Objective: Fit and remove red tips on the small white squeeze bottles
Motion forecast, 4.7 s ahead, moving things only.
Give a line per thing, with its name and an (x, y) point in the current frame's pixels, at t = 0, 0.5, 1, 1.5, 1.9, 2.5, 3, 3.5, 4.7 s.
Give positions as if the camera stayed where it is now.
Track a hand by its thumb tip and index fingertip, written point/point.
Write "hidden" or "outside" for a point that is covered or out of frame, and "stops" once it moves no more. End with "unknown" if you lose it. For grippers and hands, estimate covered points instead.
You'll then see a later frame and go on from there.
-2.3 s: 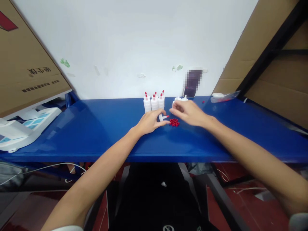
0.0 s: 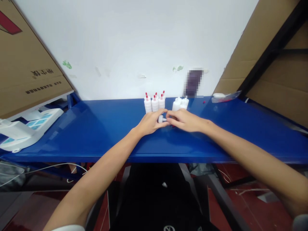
white nozzle cap: (161, 119) (184, 97) (184, 99) (184, 101) (183, 102) hidden hidden hidden hidden
small white squeeze bottle: (148, 107) (148, 107) (148, 107) (148, 107) (148, 107) (158, 114) (162, 119) (161, 117) (161, 116)
left hand: (169, 123)/(168, 113) (150, 102)/(151, 104) (143, 100)/(143, 111) (150, 104)/(147, 99) (149, 105)/(146, 101) (163, 116)/(163, 112) (168, 122)/(169, 118) (166, 119)/(166, 114) (166, 118)/(166, 114)
right hand: (167, 121)/(169, 124) (189, 96)/(188, 99) (188, 97)/(188, 100) (187, 99)/(188, 102) (186, 99)/(188, 103) (178, 105)/(180, 107) (168, 116)/(172, 119) (179, 115)/(182, 117) (179, 120)/(180, 121)

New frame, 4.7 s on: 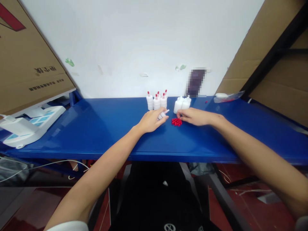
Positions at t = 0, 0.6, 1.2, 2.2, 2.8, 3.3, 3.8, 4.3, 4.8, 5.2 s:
white nozzle cap: hidden hidden (168, 116) (175, 111) (183, 110) (181, 110) (181, 110) hidden hidden hidden
left hand: (168, 117)/(167, 114) (168, 117)/(167, 114) (172, 122)/(170, 113) (168, 114)/(166, 116) (168, 114)/(166, 116) (168, 114)/(165, 117) (164, 114)/(164, 116) (170, 121)/(167, 118) stops
right hand: (180, 119)/(181, 121) (179, 120)/(180, 122) (173, 115)/(176, 117) (179, 109)/(180, 112) (184, 107)/(185, 109) (185, 108)/(183, 106) (184, 109)/(185, 109) (178, 113)/(181, 119) (168, 117)/(170, 119) (169, 115)/(175, 121)

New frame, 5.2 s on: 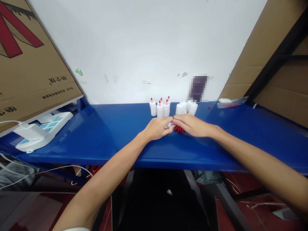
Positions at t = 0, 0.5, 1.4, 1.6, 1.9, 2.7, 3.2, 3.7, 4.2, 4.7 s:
small white squeeze bottle: (169, 124) (163, 118) (163, 120) (165, 121) (165, 123) (163, 120) (166, 122) stops
left hand: (174, 126)/(173, 125) (167, 118)/(167, 117) (168, 120)/(166, 121) (171, 123)/(169, 120) (174, 125)/(172, 115) (164, 120)/(166, 122) (173, 125)/(171, 124) (169, 123)/(169, 122) stops
right hand: (173, 121)/(179, 127) (182, 119)/(186, 121) (182, 125)/(184, 127) (178, 121)/(178, 123) (174, 120)/(175, 124) (189, 108)/(189, 112) (170, 122)/(173, 125) (182, 119)/(186, 123) (186, 124)/(186, 125) (184, 125)/(184, 126)

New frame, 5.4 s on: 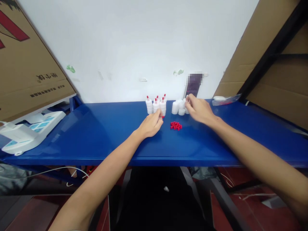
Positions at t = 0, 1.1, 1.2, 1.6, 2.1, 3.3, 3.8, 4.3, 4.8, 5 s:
left hand: (162, 118)/(163, 118) (166, 119)/(169, 118) (166, 119)/(168, 116) (168, 121)/(167, 119) (168, 121)/(167, 120) (166, 121)/(168, 120) (171, 126)/(168, 121) (168, 122)/(169, 121) (167, 121)/(165, 122) (167, 120)/(164, 123)
right hand: (186, 103)/(185, 104) (173, 113)/(179, 119) (176, 112)/(182, 118) (183, 124)/(183, 124) (181, 122)/(182, 124) (187, 102)/(186, 104) (173, 115)/(173, 116) (173, 115)/(178, 120) (182, 122)/(184, 123) (183, 124)/(186, 125)

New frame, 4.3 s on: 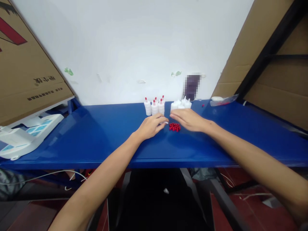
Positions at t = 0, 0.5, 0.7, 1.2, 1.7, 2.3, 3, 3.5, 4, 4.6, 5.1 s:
small white squeeze bottle: (162, 123) (160, 122) (160, 122) (160, 122) (162, 120) (185, 102) hidden hidden hidden hidden hidden
small white squeeze bottle: (154, 109) (154, 109) (154, 109) (154, 109) (154, 109) (154, 109) (156, 112) (163, 118) (160, 115) (159, 116) (163, 119)
left hand: (167, 123)/(168, 122) (166, 123)/(164, 123) (166, 121)/(164, 124) (167, 123)/(163, 124) (170, 125)/(168, 115) (155, 111)/(152, 102) (157, 113)/(156, 108) (165, 122)/(167, 116) (162, 118)/(163, 112) (161, 118)/(162, 113) (168, 123)/(168, 116)
right hand: (172, 116)/(177, 121) (181, 123)/(183, 124) (182, 125)/(185, 126) (184, 127)/(184, 127) (169, 120)/(172, 124) (190, 99)/(188, 101) (185, 100)/(185, 102) (167, 117)/(169, 118) (177, 114)/(181, 118) (181, 123)/(177, 124) (172, 117)/(170, 119)

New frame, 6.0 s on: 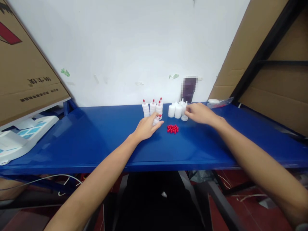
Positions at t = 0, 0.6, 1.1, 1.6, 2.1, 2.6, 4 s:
white nozzle cap: hidden hidden hidden hidden (165, 120) (185, 115) hidden
left hand: (163, 122)/(160, 118) (163, 124)/(166, 119) (161, 123)/(163, 117) (162, 124)/(163, 117) (167, 127)/(164, 116) (160, 121)/(160, 123) (162, 125)/(162, 124)
right hand: (185, 113)/(188, 116) (169, 116)/(176, 123) (181, 128)/(181, 127) (181, 127)/(180, 127) (171, 118)/(172, 121) (187, 111)/(189, 113) (182, 124)/(177, 124)

